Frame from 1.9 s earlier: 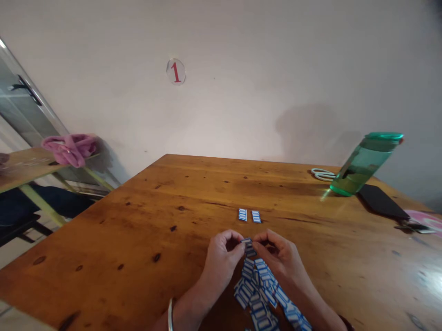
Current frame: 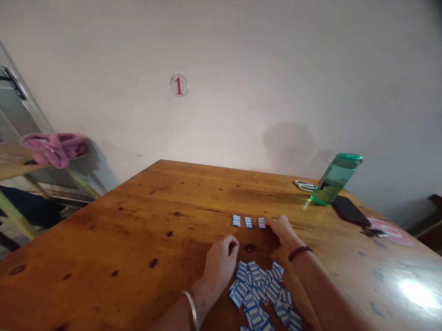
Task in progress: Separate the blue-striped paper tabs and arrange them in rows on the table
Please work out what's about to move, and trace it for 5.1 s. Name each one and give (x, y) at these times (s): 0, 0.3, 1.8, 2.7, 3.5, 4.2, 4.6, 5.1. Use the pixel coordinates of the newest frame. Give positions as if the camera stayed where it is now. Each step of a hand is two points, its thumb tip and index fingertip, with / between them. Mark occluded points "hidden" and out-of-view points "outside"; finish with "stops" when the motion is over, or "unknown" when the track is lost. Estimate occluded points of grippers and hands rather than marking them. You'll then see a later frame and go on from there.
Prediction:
bunch of blue-striped paper tabs: hidden hidden (243, 267) (243, 267) (241, 259) (249, 256) (238, 241) (237, 242)
left hand: (234, 247)/(240, 248) (234, 248)/(240, 249) (235, 248)/(241, 250) (239, 274)/(245, 262) (240, 263)/(243, 266) (254, 254)/(244, 255) (242, 241)/(235, 242) (240, 242)/(234, 243)
right hand: (263, 215)/(265, 213) (264, 218)/(266, 215) (266, 221)/(266, 226) (268, 262)/(268, 273) (263, 256)/(264, 265) (253, 257)/(254, 268) (264, 249)/(261, 253) (262, 276)/(255, 270)

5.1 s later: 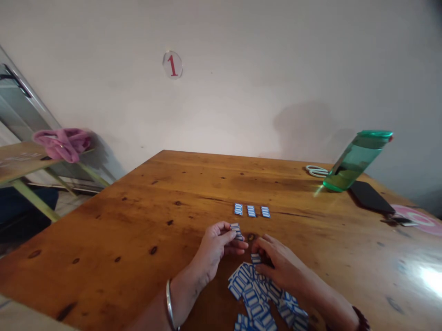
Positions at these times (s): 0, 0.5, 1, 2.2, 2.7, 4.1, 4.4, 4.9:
bunch of blue-striped paper tabs: (237, 232) (239, 234) (245, 237) (252, 242) (252, 241) (253, 241) (245, 237) (239, 231)
blue-striped paper tab: (256, 258) (262, 251) (262, 239) (252, 242) (253, 241) hidden hidden hidden
left hand: (240, 232)/(234, 232) (243, 233)/(240, 236) (249, 240)/(248, 240) (255, 241)/(255, 247) (256, 241)/(255, 247) (259, 244)/(262, 251) (248, 235)/(245, 240) (240, 232)/(238, 236)
right hand: (263, 265)/(256, 259) (261, 242)/(264, 248) (265, 236)/(267, 243) (257, 242)/(262, 252) (257, 242)/(265, 255) (255, 245)/(262, 257) (264, 243)/(267, 253) (287, 286)/(281, 282)

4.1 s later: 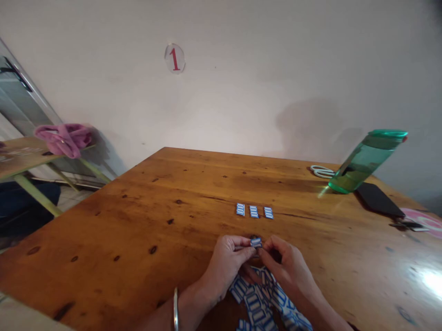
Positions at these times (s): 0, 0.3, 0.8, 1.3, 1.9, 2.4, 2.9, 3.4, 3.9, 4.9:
bunch of blue-striped paper tabs: (256, 244) (247, 239) (241, 233) stops
left hand: (262, 247)/(265, 254) (250, 237)/(248, 242) (242, 234)/(240, 238) stops
right hand: (258, 248)/(265, 260) (267, 246)/(270, 256) (290, 290)/(284, 286) (282, 293)/(275, 286) (264, 290)/(244, 282) (264, 281)/(238, 268) (275, 266)/(262, 272) (281, 270)/(275, 283) (283, 272)/(278, 286) (273, 291)/(265, 295)

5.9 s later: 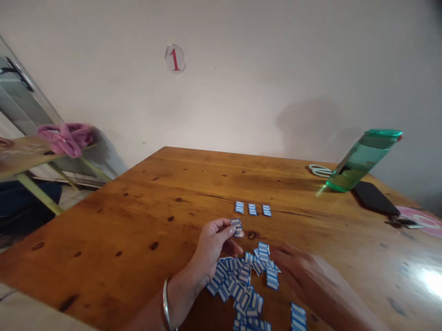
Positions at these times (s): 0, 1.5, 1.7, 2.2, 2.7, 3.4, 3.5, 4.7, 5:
bunch of blue-striped paper tabs: (237, 227) (240, 231) (240, 231) (244, 236) (250, 242) (255, 239) (255, 239) (243, 233) (243, 232)
blue-striped paper tab: (263, 250) (257, 249) (257, 249) (259, 243) (258, 242) (257, 239) (257, 239) hidden hidden
left hand: (238, 228)/(236, 231) (243, 230)/(239, 232) (244, 230)/(240, 233) (247, 233)/(245, 238) (252, 240)/(251, 243) (256, 243)/(254, 247) (257, 243)/(254, 248) (245, 230)/(240, 235) (244, 231)/(240, 235)
right hand: (279, 264)/(274, 273) (258, 250)/(266, 268) (258, 248)/(261, 261) (259, 242)/(265, 262) (259, 244)/(268, 256) (257, 242)/(266, 255) (257, 241)/(266, 255) (271, 278)/(263, 276) (271, 278)/(262, 278)

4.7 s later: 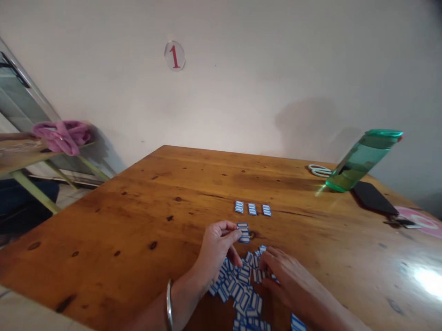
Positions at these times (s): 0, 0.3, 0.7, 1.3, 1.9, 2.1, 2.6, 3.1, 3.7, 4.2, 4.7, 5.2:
bunch of blue-striped paper tabs: (243, 233) (243, 232) (243, 233) (244, 233) (244, 234) (246, 236) (251, 240) (256, 241) (255, 241) (258, 242) (262, 246) (258, 243)
blue-striped paper tab: hidden hidden hidden (260, 253) (268, 249) (271, 246) (261, 246) (258, 241) hidden hidden hidden hidden
left hand: (245, 230)/(240, 235) (244, 231)/(239, 235) (245, 231)/(240, 235) (245, 230)/(240, 235) (244, 231)/(241, 237) (246, 232)/(243, 239) (252, 238)/(250, 244) (257, 241)/(254, 247) (260, 244)/(258, 253) (262, 243)/(257, 254) (260, 239)/(257, 256) (258, 238)/(254, 253)
right hand: (270, 278)/(262, 276) (270, 278)/(262, 278) (270, 278)/(263, 278) (266, 277)/(259, 282) (262, 256)/(260, 246) (261, 250)/(268, 259) (258, 250)/(266, 266) (255, 247)/(265, 265) (258, 244)/(261, 251) (260, 243)/(262, 251) stops

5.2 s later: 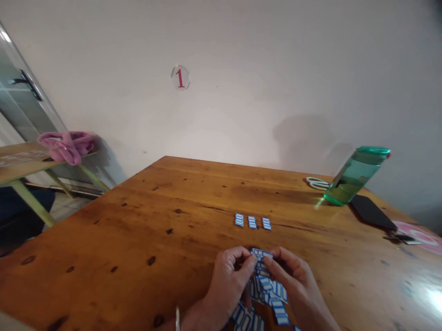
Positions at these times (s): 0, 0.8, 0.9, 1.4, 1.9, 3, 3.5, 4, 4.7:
bunch of blue-striped paper tabs: (260, 259) (260, 259) (260, 260) (258, 256) (259, 257) (260, 257) (242, 244) stops
left hand: (259, 254)/(255, 270) (261, 256)/(257, 273) (262, 257)/(258, 271) (259, 253)/(253, 266) (262, 257)/(257, 271) (266, 263)/(268, 268) (245, 243)/(242, 248) stops
right hand: (264, 258)/(266, 265) (265, 257)/(266, 264) (264, 257)/(266, 263) (265, 253)/(269, 266) (264, 255)/(266, 267) (260, 258)/(265, 269) (277, 272)/(279, 284) (296, 302)/(297, 312) (293, 320)/(274, 300)

